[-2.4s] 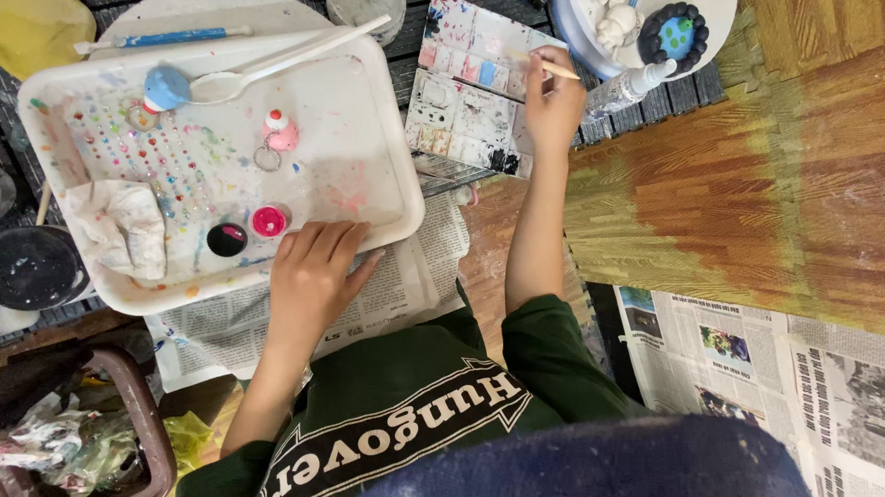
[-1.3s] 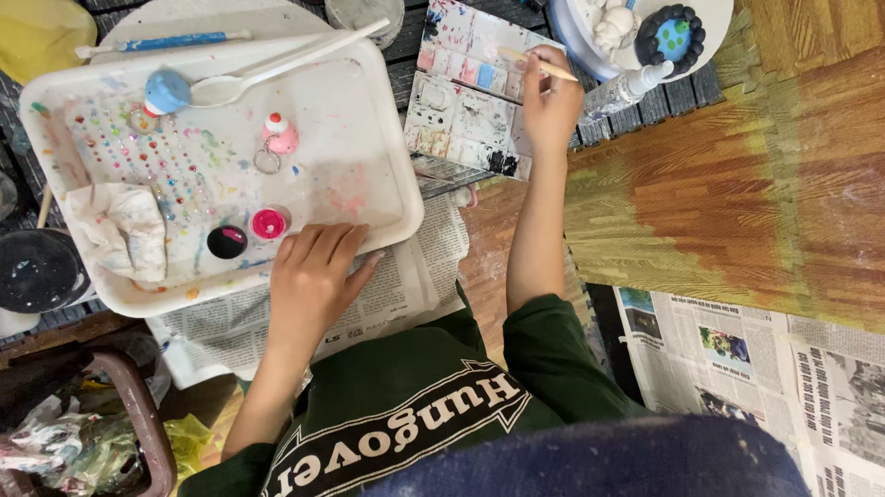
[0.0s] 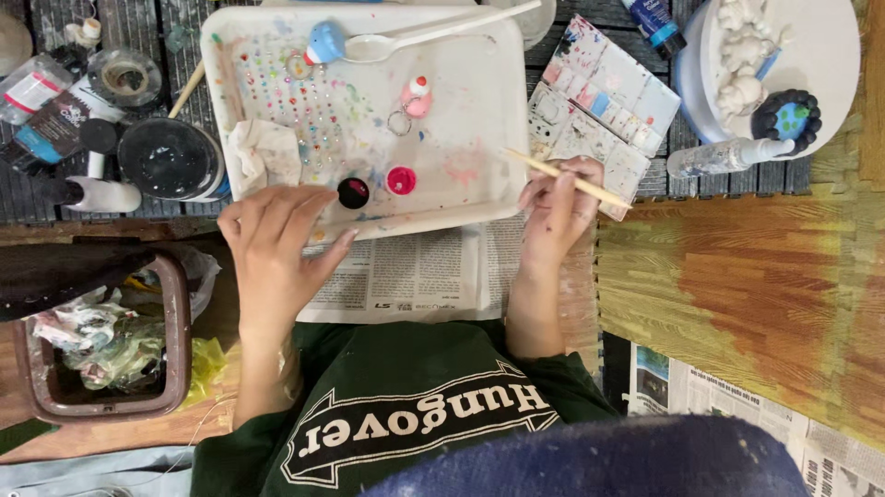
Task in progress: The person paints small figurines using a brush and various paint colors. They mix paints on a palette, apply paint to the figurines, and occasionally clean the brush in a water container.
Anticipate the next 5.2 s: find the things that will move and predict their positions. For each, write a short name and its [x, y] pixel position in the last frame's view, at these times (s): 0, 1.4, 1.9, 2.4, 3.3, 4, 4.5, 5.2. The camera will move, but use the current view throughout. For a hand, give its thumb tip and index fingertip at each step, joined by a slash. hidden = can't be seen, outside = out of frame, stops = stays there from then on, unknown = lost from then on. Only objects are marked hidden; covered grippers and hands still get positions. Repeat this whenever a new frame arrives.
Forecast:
wooden sculpting tool: [568, 178] [493, 168] [496, 205] [469, 222] [478, 207] [528, 187] [589, 189] [614, 172]
left hand: [351, 231]/[329, 194] [447, 239]/[441, 221] [404, 208]/[375, 152] [401, 205]/[394, 170] [397, 204]/[395, 171] [404, 196]/[392, 166] [441, 206]/[411, 154] [607, 187]/[597, 184]
right hand: [567, 168]/[563, 167] [500, 202]/[534, 179] [474, 197]/[480, 190] [443, 205]/[452, 200] [455, 203]/[462, 192] [533, 180]/[524, 183] [593, 185]/[585, 188] [592, 165]/[601, 178]

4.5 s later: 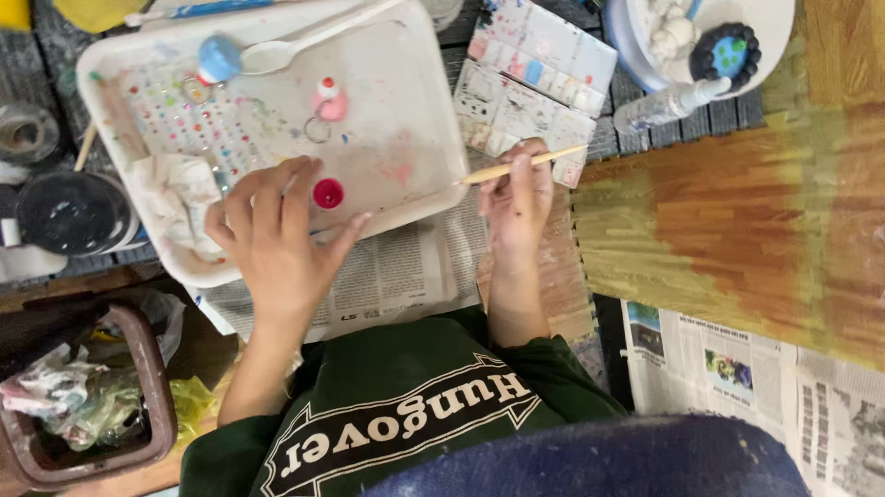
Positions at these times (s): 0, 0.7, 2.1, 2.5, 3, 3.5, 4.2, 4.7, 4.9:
wooden sculpting tool: [519, 164] [541, 142] [506, 51] [499, 55] [502, 54] [498, 51] [519, 43] [522, 60] [532, 51]
clear spray bottle: [666, 105] [666, 105] [575, 54] [582, 44] [628, 48] [660, 104] [664, 87] stops
left hand: [364, 214]/[313, 170] [529, 161]/[522, 158] [483, 55]/[487, 49] [489, 57]/[491, 46] [488, 52]/[490, 45] [481, 53]/[493, 40] [504, 57]/[510, 50] [523, 65]/[512, 35] [534, 55]/[525, 25]
right hand: [521, 159]/[514, 163] [523, 137]/[535, 148] [575, 88]/[565, 16] [576, 85]/[572, 10] [595, 70]/[637, 23] [636, 105]/[706, 89] [550, 72]/[573, 44] [524, 71]/[551, 45] [527, 68]/[551, 39]

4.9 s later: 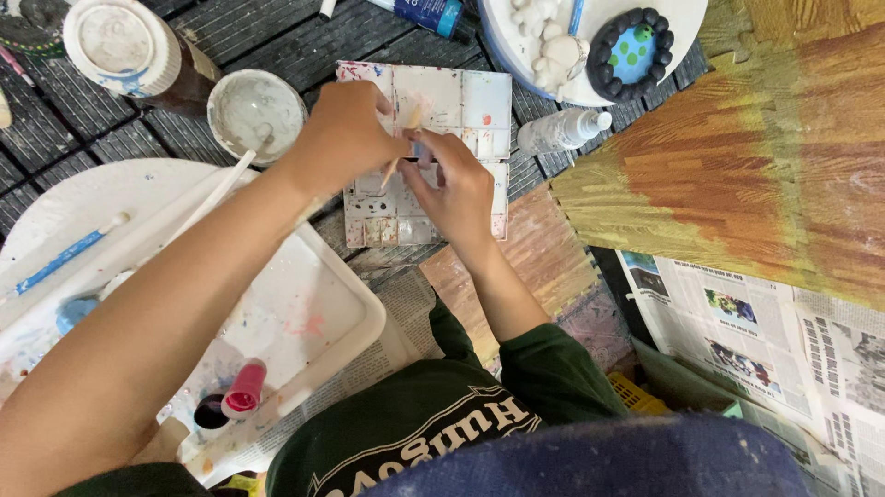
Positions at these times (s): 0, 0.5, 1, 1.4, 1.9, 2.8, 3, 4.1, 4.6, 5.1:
wooden sculpting tool: [401, 145] [478, 133] [469, 137] [465, 131] [470, 123] [466, 129] stops
left hand: [406, 146]/[386, 111] [321, 268]/[322, 235] [284, 381]/[258, 352] [302, 356]/[280, 326] [258, 358]/[228, 329] [264, 353]/[240, 326] stops
right hand: [403, 166]/[413, 134] [469, 125]/[472, 116] [464, 133]/[470, 128] [460, 126]/[466, 122] [460, 115]/[465, 112] [462, 119]/[466, 116] [458, 120]/[463, 117] [462, 126]/[460, 125] [465, 129]/[467, 127] [458, 126]/[461, 123]

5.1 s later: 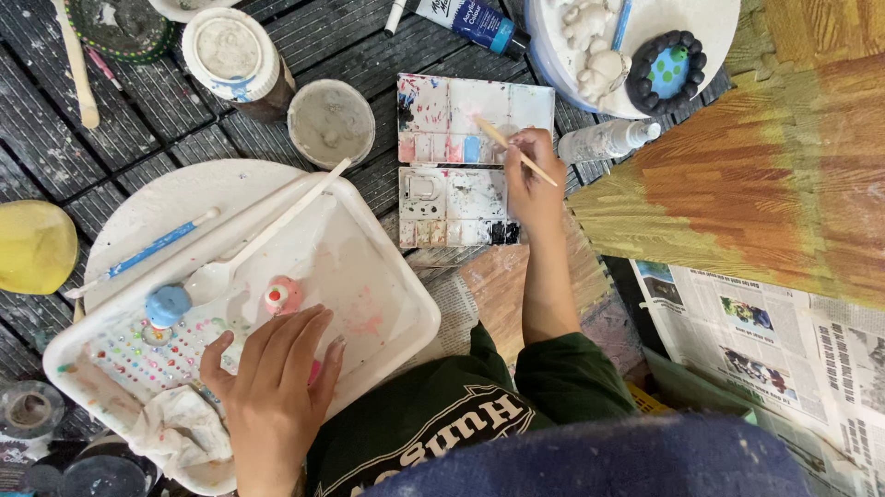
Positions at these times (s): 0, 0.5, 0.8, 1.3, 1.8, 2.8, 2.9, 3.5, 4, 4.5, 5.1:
wooden sculpting tool: [516, 152] [516, 150] [515, 152] [512, 156] [512, 157] [544, 180] [554, 210] [552, 233] [429, 365] [326, 419] [189, 491]
clear spray bottle: [606, 141] [606, 141] [606, 141] [606, 141] [606, 141] [606, 141] [606, 141] [606, 141] [606, 141] [606, 141] [639, 130]
left hand: [334, 346]/[319, 317] [331, 350]/[314, 323] [257, 361]/[229, 347] [257, 365]/[228, 351] [258, 409]/[224, 394] [285, 473]/[259, 471] [289, 473]/[262, 471] [281, 473]/[255, 471] [356, 468]/[337, 457] [342, 439]/[322, 432] [225, 464]/[201, 466]
right hand: [513, 145]/[516, 142] [514, 142]/[517, 140] [512, 146]/[514, 145] [506, 153]/[512, 147] [511, 154]/[514, 146] [536, 182]/[544, 173] [547, 208]/[549, 196] [562, 235]/[550, 225] [415, 372]/[407, 365] [442, 333]/[430, 323] [629, 125]/[680, 105]

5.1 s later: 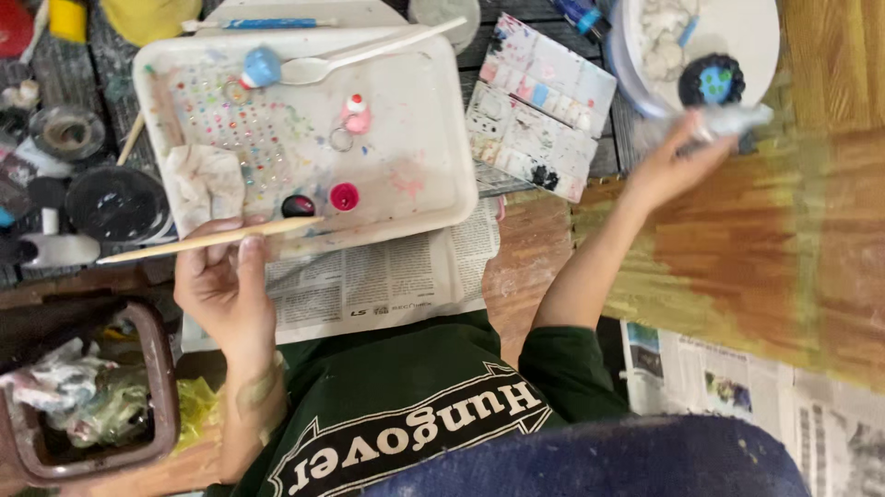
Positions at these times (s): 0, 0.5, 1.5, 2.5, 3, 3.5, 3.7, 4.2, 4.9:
wooden sculpting tool: [212, 239] [236, 236] [249, 232] [253, 234] [255, 235] [253, 234] [257, 233] [265, 229] [358, 207]
clear spray bottle: [698, 128] [404, 200] [379, 180] [367, 180] [366, 180] [364, 179] [491, 132] [661, 123] [622, 129]
left hand: [253, 236]/[235, 220] [272, 230]/[255, 218] [281, 226]/[265, 217] [286, 227]/[269, 216] [286, 227]/[270, 216] [287, 228]/[270, 217] [291, 224]/[270, 216] [303, 214]/[287, 208] [355, 211]/[347, 186]
right hand: [693, 119]/[740, 112] [409, 210]/[363, 184] [394, 182]/[323, 190] [388, 180]/[328, 191] [392, 179]/[333, 189] [391, 176]/[337, 189] [494, 116]/[543, 88] [666, 108]/[718, 98] [389, 226]/[381, 179]

